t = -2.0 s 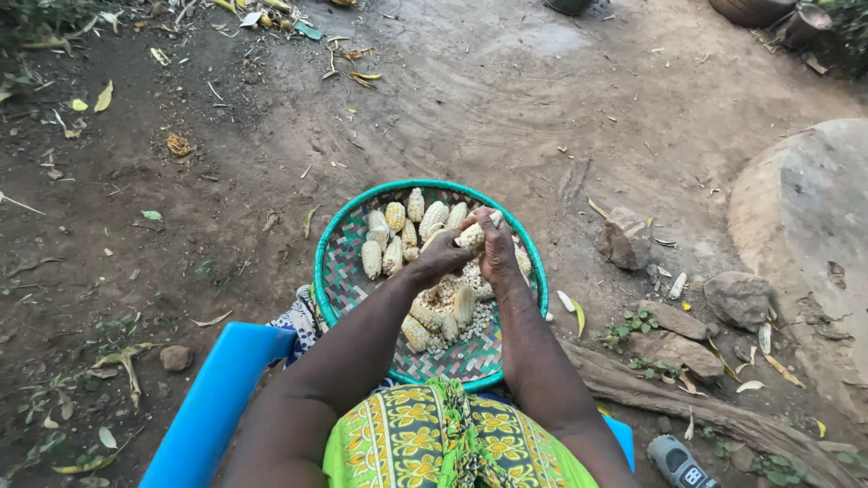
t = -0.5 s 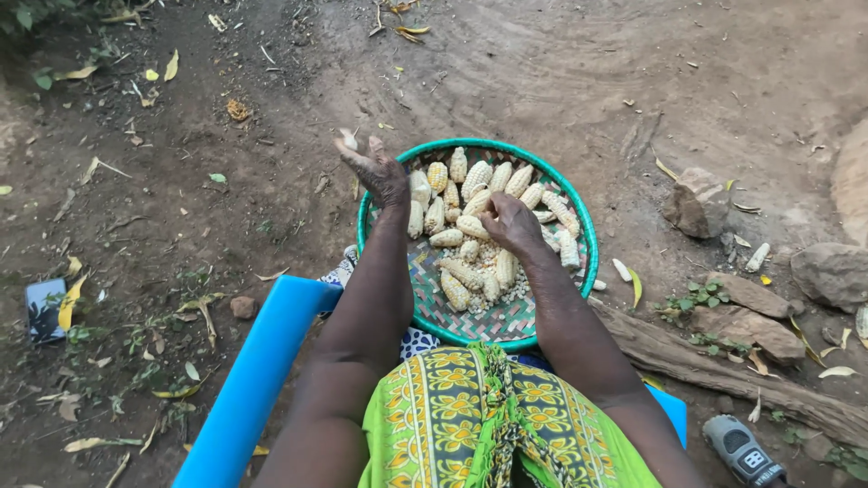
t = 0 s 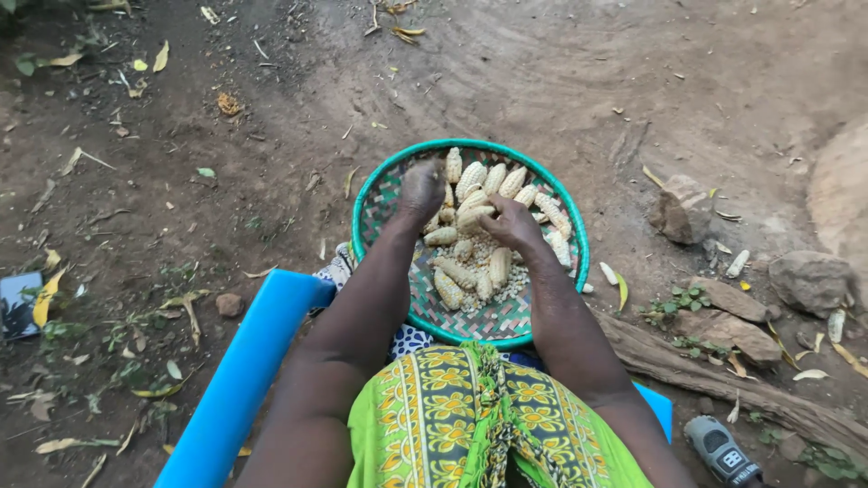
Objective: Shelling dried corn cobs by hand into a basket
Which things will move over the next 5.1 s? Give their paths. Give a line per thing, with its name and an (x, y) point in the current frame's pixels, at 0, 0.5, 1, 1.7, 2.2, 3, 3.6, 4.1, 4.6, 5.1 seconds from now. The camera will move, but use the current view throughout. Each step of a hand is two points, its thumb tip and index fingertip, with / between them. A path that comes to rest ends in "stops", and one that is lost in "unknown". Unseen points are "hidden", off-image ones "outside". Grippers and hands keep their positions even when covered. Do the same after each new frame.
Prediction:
pale dried corn cob: (476, 217) (501, 183) (518, 186) (515, 182) (504, 185) (505, 186) (496, 189) (509, 184) (499, 193) (513, 186)
left hand: (443, 173)/(447, 169) (484, 187)/(490, 193) (512, 200)/(516, 202) (508, 199)/(511, 198) (504, 199)/(509, 194) (509, 183)/(510, 200) (509, 211)/(498, 176) (511, 190)/(510, 171) (507, 207)/(513, 193) (510, 201)/(513, 192)
right hand: (479, 215)/(483, 209) (516, 168)/(512, 184) (540, 158)/(519, 167) (537, 153)/(512, 164) (514, 156)/(503, 169) (514, 155)/(499, 173) (504, 155)/(493, 176) (526, 157)/(508, 174) (502, 157)/(492, 173) (529, 155)/(502, 171)

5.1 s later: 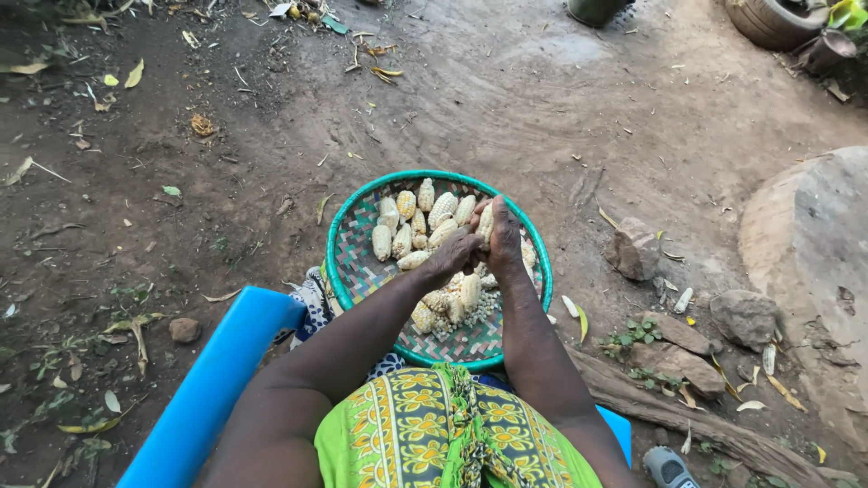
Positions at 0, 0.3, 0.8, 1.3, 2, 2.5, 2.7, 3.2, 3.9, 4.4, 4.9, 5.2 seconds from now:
left hand: (483, 236)/(485, 228) (472, 240)/(476, 225) (487, 223)/(478, 229) (460, 210)/(468, 214) (463, 209)/(472, 213) (480, 221)/(488, 202) (481, 222)/(490, 213) (473, 214)/(481, 203) (477, 218)/(483, 201) (476, 221)/(481, 205) (476, 212)/(483, 196) (473, 217)/(484, 205)
right hand: (502, 195)/(477, 208) (482, 197)/(466, 212) (501, 193)/(487, 205) (487, 193)/(484, 205) (489, 194)/(484, 205) (500, 193)/(483, 208) stops

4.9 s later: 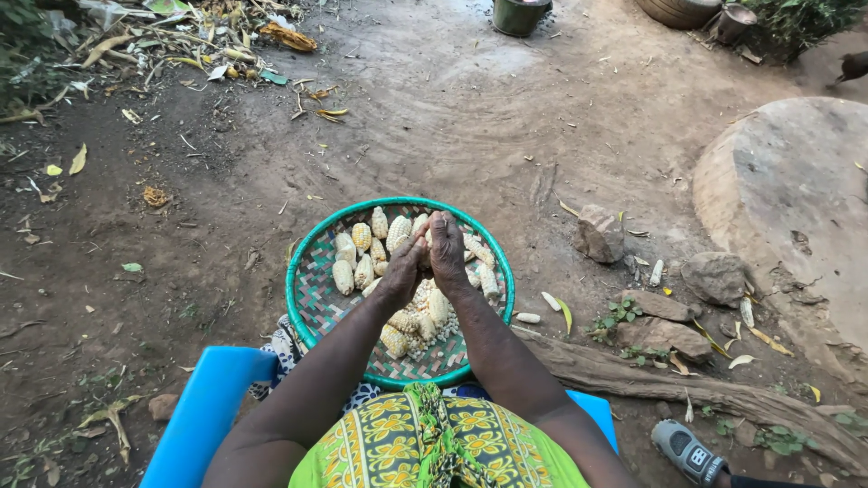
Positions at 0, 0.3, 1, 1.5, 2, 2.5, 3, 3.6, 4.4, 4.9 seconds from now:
pale dried corn cob: (429, 237) (429, 240) (430, 237) (426, 237) (435, 231) (488, 235) (471, 231) (436, 239) (434, 228) (424, 224)
left hand: (426, 233)/(432, 217) (426, 238)/(435, 225) (427, 237)/(431, 217) (423, 234)/(429, 219) (439, 239)/(444, 230) (492, 235)/(506, 207) (475, 244)/(482, 207) (440, 241)/(450, 211) (433, 210)/(442, 203) (437, 214)/(446, 218)
right hand: (438, 209)/(425, 230) (442, 211)/(428, 235) (441, 210)/(424, 229) (441, 209)/(424, 225) (451, 214)/(427, 222) (499, 206)/(485, 222) (479, 205)/(468, 219) (440, 207)/(430, 227) (443, 201)/(430, 219) (432, 201)/(425, 218)

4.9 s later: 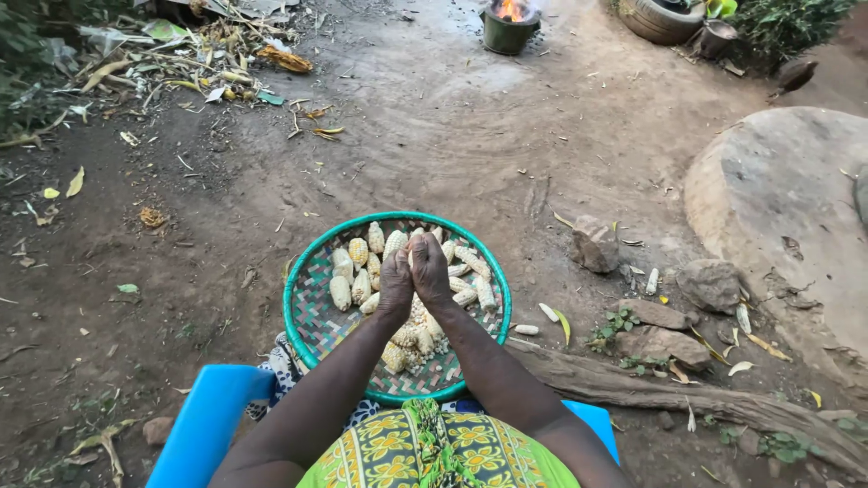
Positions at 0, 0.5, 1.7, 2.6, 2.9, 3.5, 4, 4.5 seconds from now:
left hand: (421, 245)/(432, 248) (410, 249)/(418, 247) (407, 266)/(404, 272) (405, 259)/(412, 257) (409, 239)/(418, 250) (401, 246)/(412, 251) (405, 245)/(416, 243) (409, 254)/(414, 260)
right hand: (417, 232)/(410, 248) (424, 232)/(412, 249) (415, 233)/(408, 252) (394, 243)/(398, 252) (413, 233)/(409, 246) (419, 228)/(409, 246) (420, 228)/(410, 246) (410, 234)/(407, 251)

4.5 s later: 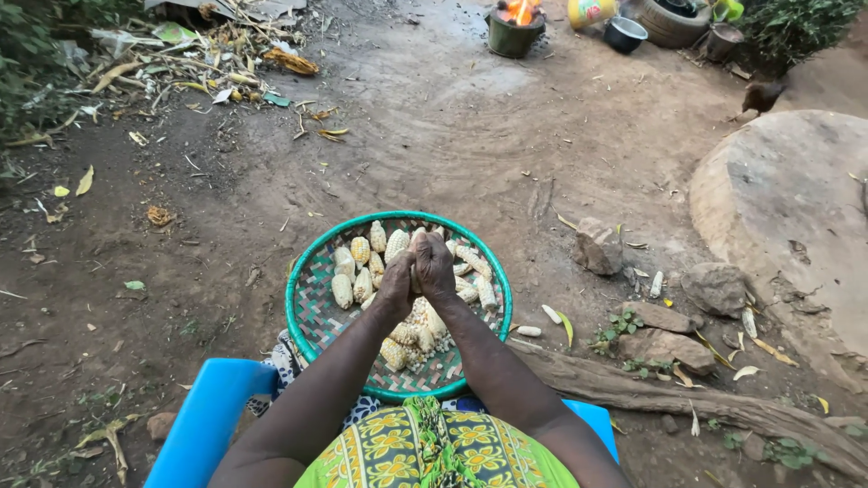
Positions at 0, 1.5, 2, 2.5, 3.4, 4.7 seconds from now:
left hand: (421, 251)/(425, 257) (406, 237)/(418, 241) (410, 239)/(424, 236) (416, 248)/(419, 255) (415, 229)/(431, 248) (424, 257)/(428, 267)
right hand: (423, 231)/(419, 247) (399, 249)/(407, 246) (424, 232)/(418, 243) (408, 240)/(408, 244) (421, 240)/(408, 232) (436, 225)/(418, 240)

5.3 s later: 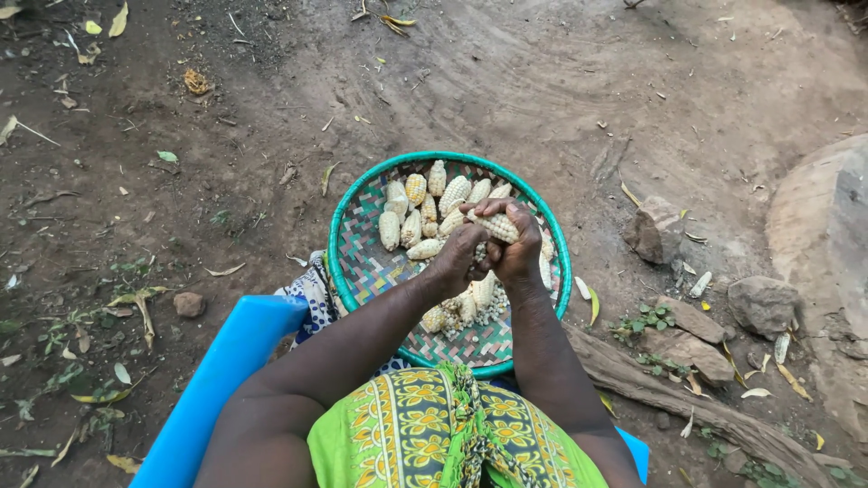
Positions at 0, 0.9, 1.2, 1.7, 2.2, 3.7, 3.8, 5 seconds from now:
right hand: (511, 202)/(489, 211) (507, 207)/(484, 214) (505, 211)/(484, 217) (508, 209)/(486, 213) (497, 209)/(475, 214) (529, 196)/(494, 210) (525, 196)/(490, 211) (501, 200)/(477, 224)

